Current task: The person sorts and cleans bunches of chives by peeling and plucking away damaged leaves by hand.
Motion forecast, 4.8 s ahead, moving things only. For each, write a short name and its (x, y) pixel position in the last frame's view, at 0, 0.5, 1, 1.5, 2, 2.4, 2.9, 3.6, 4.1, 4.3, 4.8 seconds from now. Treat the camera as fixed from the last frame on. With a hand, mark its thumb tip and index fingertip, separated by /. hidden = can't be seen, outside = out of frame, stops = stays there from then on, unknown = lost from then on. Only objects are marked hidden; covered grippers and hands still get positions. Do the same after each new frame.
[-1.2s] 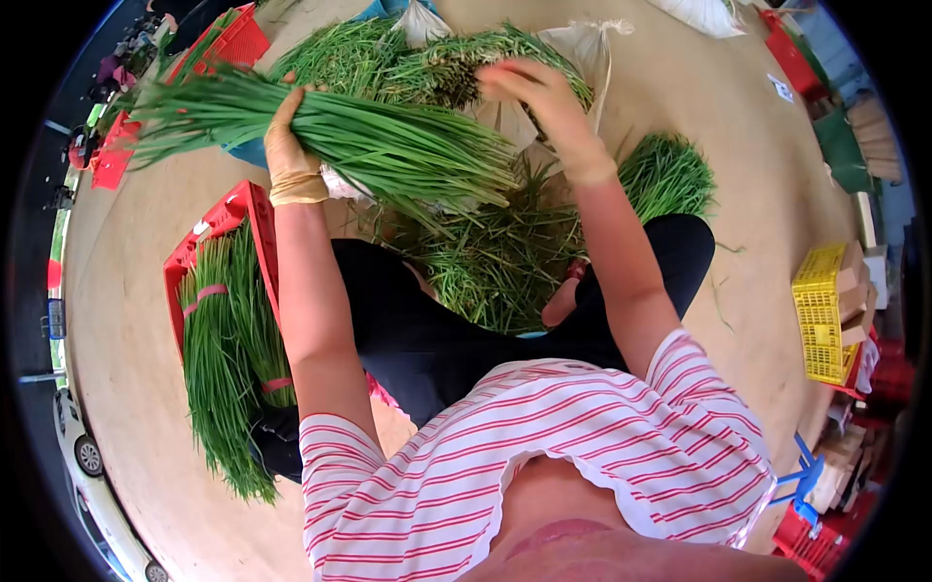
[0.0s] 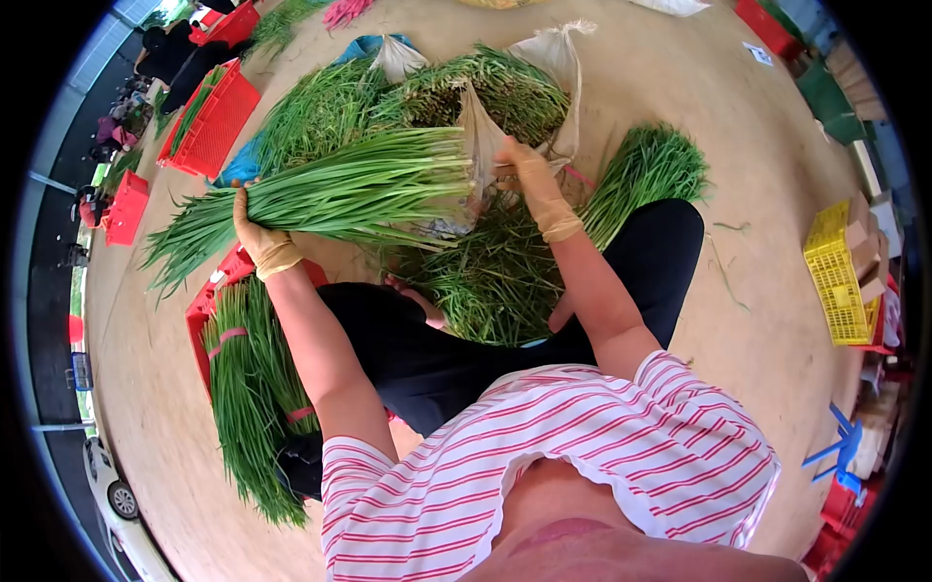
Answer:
loose bunch of long green chives: (328, 189) (326, 187) (328, 193) (316, 193) (310, 199) (304, 199) (300, 209) (455, 161) (409, 190) (413, 194) (410, 202)
left hand: (243, 191)/(239, 182) (230, 204)/(231, 191) (235, 205)/(237, 194) (231, 211)/(239, 204) (227, 225)/(235, 213) (227, 222)/(235, 214) (237, 199)/(235, 192) (366, 184)/(353, 198) (452, 239)/(467, 234) (432, 241)/(456, 229) (459, 262)/(467, 249)
right hand: (510, 141)/(499, 156) (526, 157)/(520, 173) (486, 153)/(474, 159) (453, 183)/(458, 178) (467, 167)/(472, 156) (417, 173)/(442, 180) (491, 152)/(486, 140) (470, 138)/(430, 151) (409, 181)/(432, 184) (446, 182)/(447, 191) (433, 220)/(440, 204)

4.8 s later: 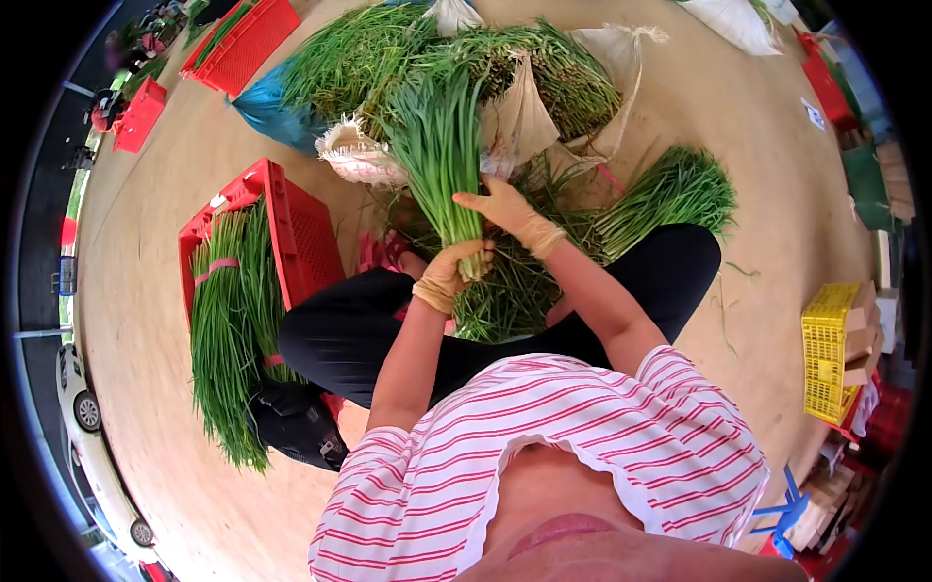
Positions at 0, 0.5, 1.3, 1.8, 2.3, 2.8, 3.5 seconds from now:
left hand: (479, 242)/(489, 229) (471, 266)/(485, 235) (468, 264)/(484, 236) (472, 259)/(486, 234) (452, 262)/(475, 236) stops
right hand: (462, 192)/(472, 176) (515, 114)/(512, 122) (529, 99)/(530, 106) (548, 107)/(539, 111) (519, 124)/(509, 123) (479, 111)/(476, 119) (503, 108)/(496, 121)

